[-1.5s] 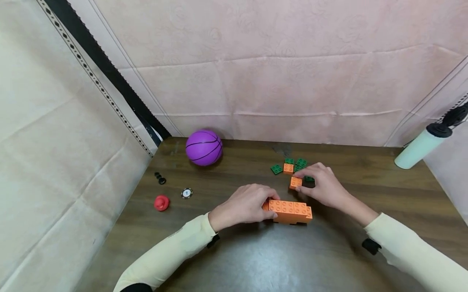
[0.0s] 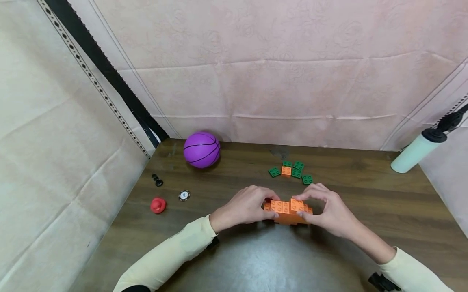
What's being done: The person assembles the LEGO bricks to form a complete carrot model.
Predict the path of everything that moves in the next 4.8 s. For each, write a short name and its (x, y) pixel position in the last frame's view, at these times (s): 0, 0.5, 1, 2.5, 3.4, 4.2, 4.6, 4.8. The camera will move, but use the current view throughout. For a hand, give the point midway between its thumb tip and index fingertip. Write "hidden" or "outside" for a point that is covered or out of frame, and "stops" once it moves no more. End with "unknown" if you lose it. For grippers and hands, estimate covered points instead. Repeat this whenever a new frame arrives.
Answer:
left hand: (278, 210) (278, 210) (278, 210) (278, 204) (283, 168) (285, 172) (285, 170) (283, 169)

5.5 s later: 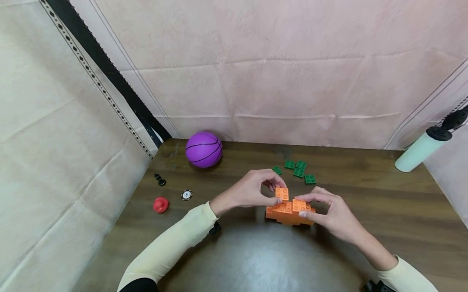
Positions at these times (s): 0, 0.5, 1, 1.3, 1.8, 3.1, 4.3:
small orange LEGO brick: (282, 195) (286, 204) (287, 203) (285, 204) (283, 203) stops
left hand: (281, 194) (285, 205) (287, 206) (285, 206) (283, 206) stops
right hand: (296, 206) (296, 206) (296, 206) (296, 205) (293, 206) (293, 206) (301, 196)

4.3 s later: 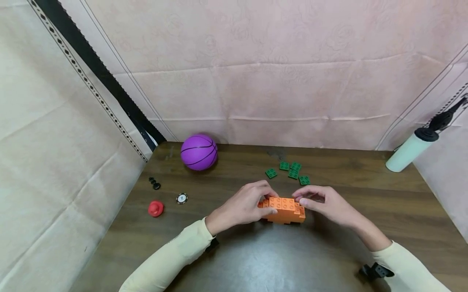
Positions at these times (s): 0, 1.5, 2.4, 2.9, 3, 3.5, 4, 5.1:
green square LEGO plate: (304, 180) (304, 180) (305, 187) (296, 200) stops
right hand: (296, 197) (304, 181) (305, 188) (295, 201) (295, 203) (294, 205) (295, 205) (290, 203)

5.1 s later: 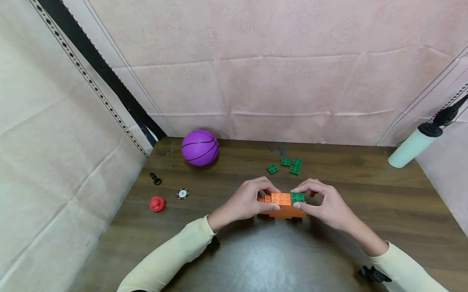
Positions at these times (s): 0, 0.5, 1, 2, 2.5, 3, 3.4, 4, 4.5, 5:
green square LEGO plate: (297, 162) (297, 162) (297, 162) (297, 162) (297, 162) (298, 162) (298, 164) (298, 165) (300, 164) (299, 173)
right hand: (292, 199) (291, 199) (296, 191) (301, 156) (298, 159) (296, 161) (297, 164) (298, 165) (300, 165) (299, 177)

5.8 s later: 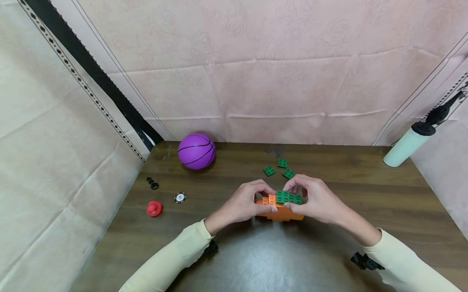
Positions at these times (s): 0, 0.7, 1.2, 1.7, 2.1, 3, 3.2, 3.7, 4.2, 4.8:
left hand: (275, 202) (275, 203) (275, 202) (275, 203) (275, 202) (279, 200) (272, 181) (271, 168) (269, 171) (267, 181)

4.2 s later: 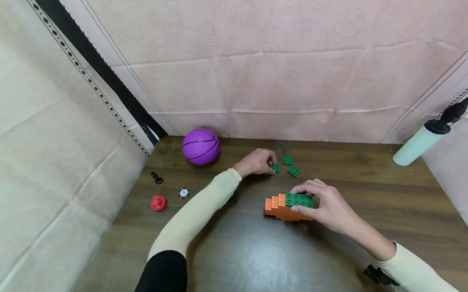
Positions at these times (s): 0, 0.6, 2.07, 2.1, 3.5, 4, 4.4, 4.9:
green square LEGO plate: (275, 168) (273, 176) (278, 199) (278, 199) (275, 198) (276, 199) stops
left hand: (274, 168) (272, 179) (280, 202) (280, 202) (277, 201) (279, 199) (293, 201) (297, 204)
right hand: (290, 202) (290, 202) (290, 202) (290, 202) (294, 196) (307, 167) (298, 171) (293, 172)

